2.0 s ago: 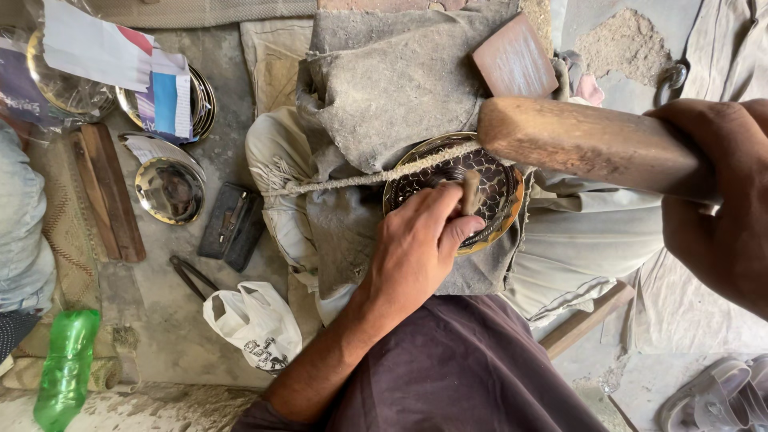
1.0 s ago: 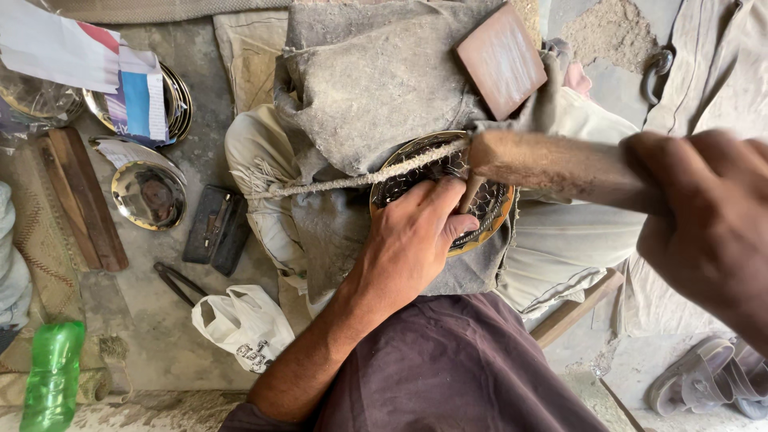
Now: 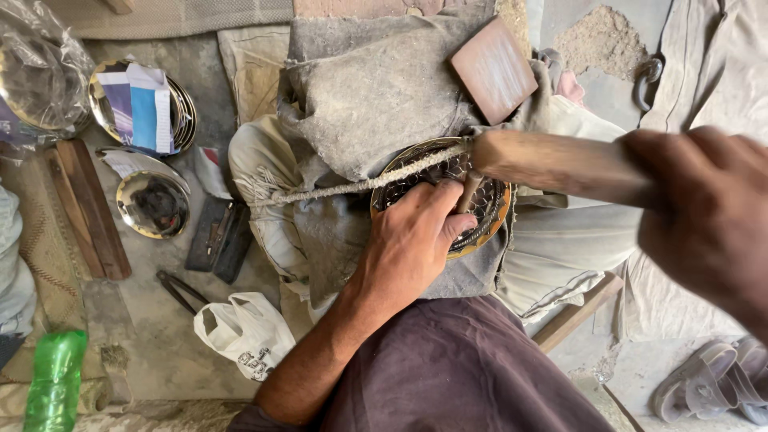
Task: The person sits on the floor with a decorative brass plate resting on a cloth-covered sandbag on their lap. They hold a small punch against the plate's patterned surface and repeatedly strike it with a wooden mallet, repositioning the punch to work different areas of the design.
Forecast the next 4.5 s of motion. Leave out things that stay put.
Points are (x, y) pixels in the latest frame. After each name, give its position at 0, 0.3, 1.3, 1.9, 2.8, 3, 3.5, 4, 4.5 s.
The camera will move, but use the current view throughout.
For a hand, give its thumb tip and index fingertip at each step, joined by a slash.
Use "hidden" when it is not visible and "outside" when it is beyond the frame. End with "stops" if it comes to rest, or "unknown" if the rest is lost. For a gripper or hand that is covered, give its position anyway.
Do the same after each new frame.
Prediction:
wooden mallet: (576, 168) (584, 191) (579, 148) (666, 86) (557, 186) (559, 193) (634, 165) (554, 186) (609, 175)
small metal punch: (468, 193) (474, 211) (449, 204) (453, 204) (454, 210) (455, 212) (442, 210) (454, 215) (463, 203)
left hand: (474, 222)/(461, 198) (478, 233)/(463, 211) (465, 227)/(445, 207) (465, 229)/(446, 204) (465, 231)/(448, 202) (464, 232)/(449, 206) (459, 226)/(446, 197) (467, 234)/(450, 197) (477, 227)/(463, 205)
right hand: (655, 182)/(636, 147) (663, 201)/(650, 165) (640, 177)/(624, 144) (640, 165)/(641, 120) (630, 197)/(620, 166) (627, 208)/(621, 173) (648, 238)/(676, 169) (662, 217)/(667, 149) (697, 197)/(681, 139)

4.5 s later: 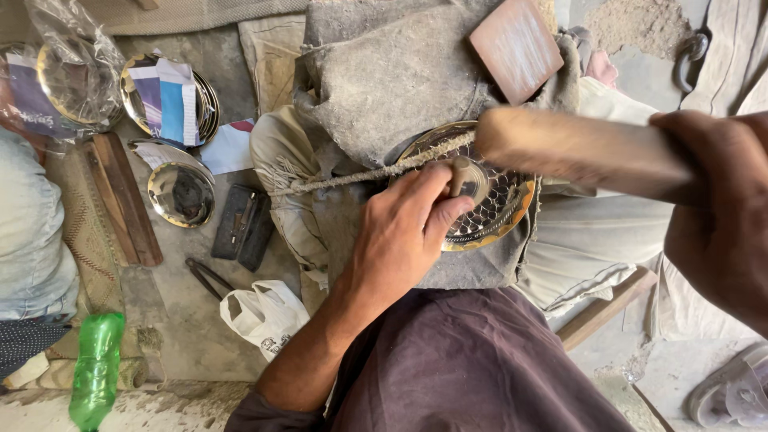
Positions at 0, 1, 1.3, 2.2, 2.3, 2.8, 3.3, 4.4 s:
wooden mallet: (600, 154) (620, 104) (563, 159) (563, 164) (621, 119) (560, 179) (661, 179) (676, 212)
small metal punch: (457, 179) (452, 179) (450, 183) (452, 186) (454, 180) (452, 189) (484, 192) (512, 194)
left hand: (469, 202)/(457, 181) (463, 205)/(449, 169) (463, 205)/(449, 168) (462, 209)/(449, 180) (463, 209)/(450, 181) (460, 211)/(451, 180) (480, 221)/(475, 193) (487, 218)/(497, 189)
right hand: (685, 176)/(670, 117) (654, 175)/(667, 111) (670, 182)/(661, 118) (664, 187)/(655, 134) (656, 190)/(653, 133) (651, 196)/(642, 148) (638, 251)/(669, 211) (617, 248)/(648, 216)

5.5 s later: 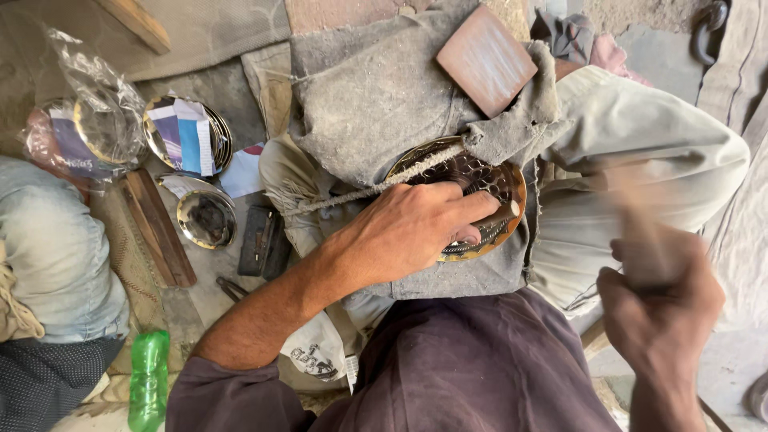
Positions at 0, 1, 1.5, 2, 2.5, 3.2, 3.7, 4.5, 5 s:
wooden mallet: (642, 234) (524, 171) (667, 223) (739, 196) (705, 36) (642, 76) (618, 79) (583, 119) (583, 120)
small metal punch: (502, 214) (327, 245) (326, 263) (475, 188) (468, 176) stops
left hand: (476, 236)/(487, 209) (341, 259)/(323, 249) (357, 283)/(346, 258) (496, 216)/(473, 196) (484, 198)/(466, 187) (483, 197)/(465, 184) (484, 196)/(466, 181) (484, 192)/(469, 173) (484, 191)/(469, 172)
right hand: (611, 273)/(638, 234) (494, 243)/(530, 199) (589, 256)/(631, 231) (650, 257)/(707, 217) (651, 160)/(728, 66) (675, 139)/(699, 54) (686, 131)/(673, 60) (699, 116)/(653, 76) (693, 114)/(652, 79)

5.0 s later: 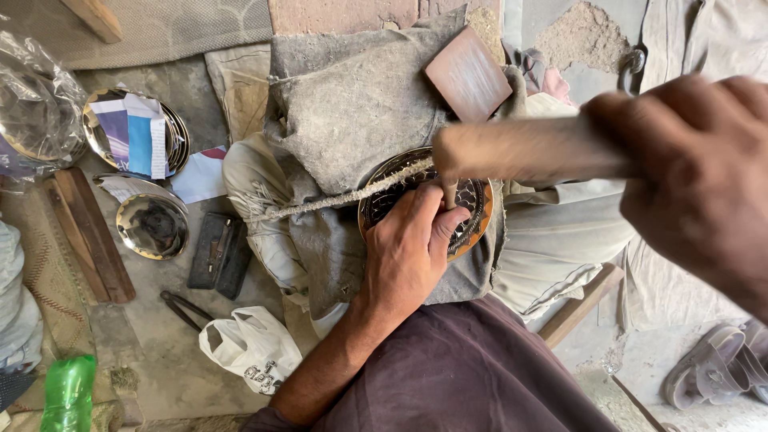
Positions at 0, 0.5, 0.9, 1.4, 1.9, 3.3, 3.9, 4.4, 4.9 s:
wooden mallet: (546, 149) (548, 151) (609, 108) (553, 169) (597, 158) (672, 151) (577, 143) (582, 142) (584, 139)
right hand: (632, 148)/(601, 118) (626, 151)/(616, 107) (632, 159)/(633, 95) (645, 198)/(631, 140) (661, 175)/(651, 135) (626, 159)/(622, 124) (635, 171)/(632, 150) (662, 170)/(654, 118) (648, 176)/(647, 124)

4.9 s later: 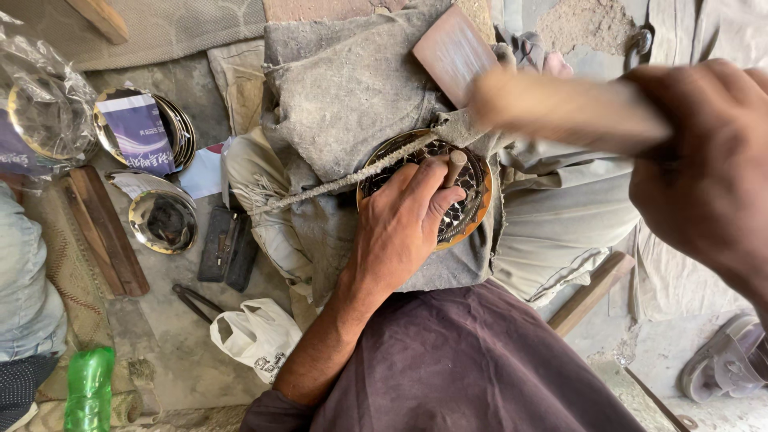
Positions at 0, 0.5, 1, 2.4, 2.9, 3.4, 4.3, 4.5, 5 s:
wooden mallet: (576, 113) (671, 78) (603, 145) (589, 150) (568, 158) (575, 163) (540, 111) (533, 139) (530, 125)
small metal punch: (454, 170) (453, 172) (444, 182) (462, 177) (463, 179) (408, 189) (426, 181) stops
left hand: (462, 192)/(449, 165) (465, 192)/(451, 166) (464, 201)/(449, 187) (472, 201)/(458, 177) (471, 203)/(455, 182) (429, 205)/(414, 182) (442, 201)/(423, 182) stops
right hand: (643, 148)/(638, 93) (638, 156)/(629, 120) (644, 194)/(652, 141) (649, 168)/(632, 128) (639, 180)/(626, 140) (642, 199)/(622, 132) (614, 137)/(592, 78) (623, 128)/(583, 99) (613, 134)/(583, 93)

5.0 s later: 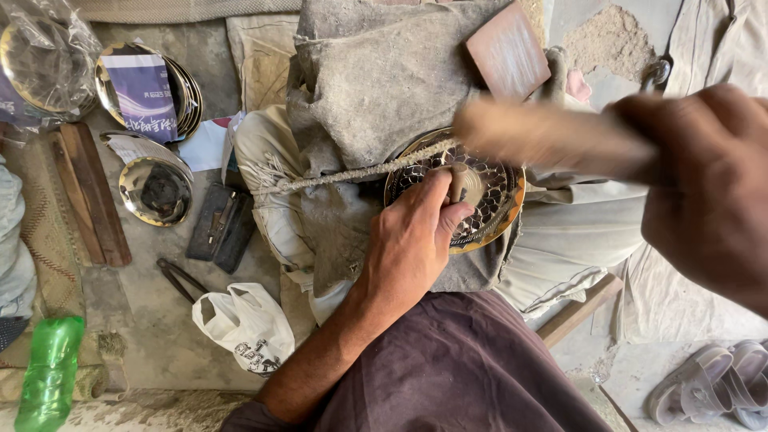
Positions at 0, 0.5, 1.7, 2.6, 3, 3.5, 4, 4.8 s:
wooden mallet: (570, 140) (595, 130) (562, 151) (625, 133) (625, 138) (564, 175) (568, 184) (585, 182)
small metal punch: (457, 185) (458, 184) (451, 185) (456, 182) (458, 183) (459, 187) (462, 189) (473, 189)
left hand: (470, 207)/(453, 183) (469, 205)/(453, 175) (463, 205)/(448, 182) (464, 209)/(453, 175) (465, 211)/(453, 178) (462, 208)/(456, 183) (461, 206)/(461, 172) (463, 203)/(469, 178)
right hand: (653, 159)/(632, 114) (666, 185)/(654, 124) (641, 176)/(637, 120) (643, 184)/(645, 132) (646, 196)/(653, 151) (647, 200)/(634, 151) (649, 224)/(632, 173) (627, 220)/(638, 173)

